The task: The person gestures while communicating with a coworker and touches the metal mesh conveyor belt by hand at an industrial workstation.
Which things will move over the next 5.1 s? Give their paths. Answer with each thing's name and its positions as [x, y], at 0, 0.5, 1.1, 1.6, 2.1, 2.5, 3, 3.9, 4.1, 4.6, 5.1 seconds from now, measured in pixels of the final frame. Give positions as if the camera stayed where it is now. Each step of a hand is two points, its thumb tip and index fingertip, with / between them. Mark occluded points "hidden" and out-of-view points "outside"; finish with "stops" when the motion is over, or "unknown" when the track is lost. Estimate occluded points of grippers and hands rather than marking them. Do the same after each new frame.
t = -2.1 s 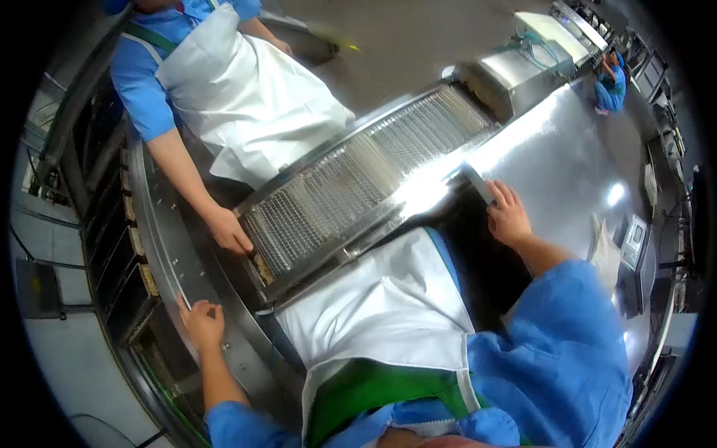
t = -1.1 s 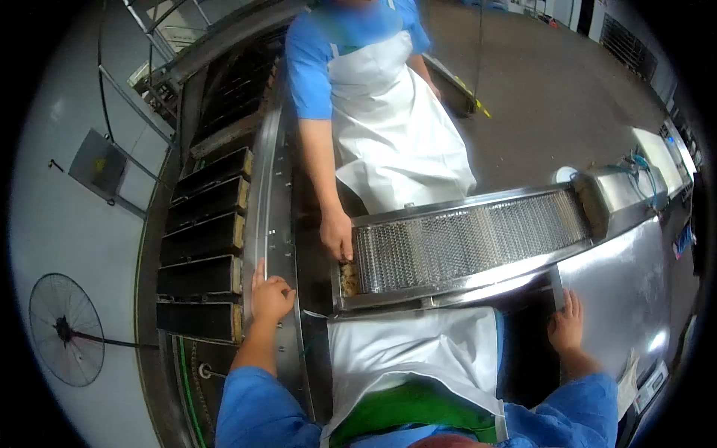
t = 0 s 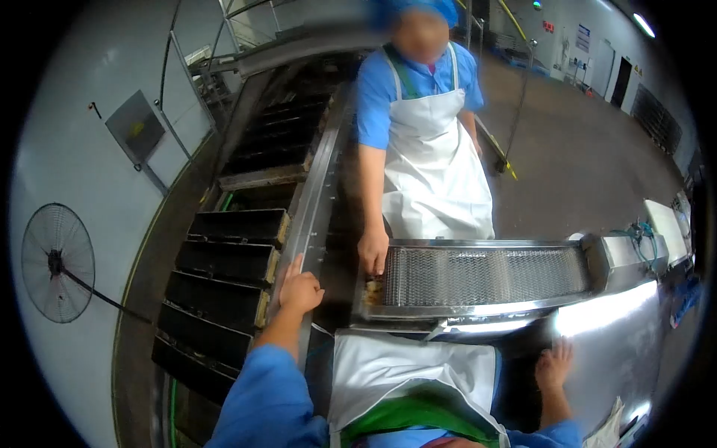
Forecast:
right hand: [544, 360]/[545, 356] [486, 378]/[503, 373] [491, 376]/[507, 372] [494, 369]/[506, 368] [498, 387]/[503, 392] [508, 381]/[511, 387] [531, 362]/[533, 355] [552, 359]/[555, 348] [551, 360]/[554, 346] [551, 357]/[557, 336] [550, 356]/[557, 335]

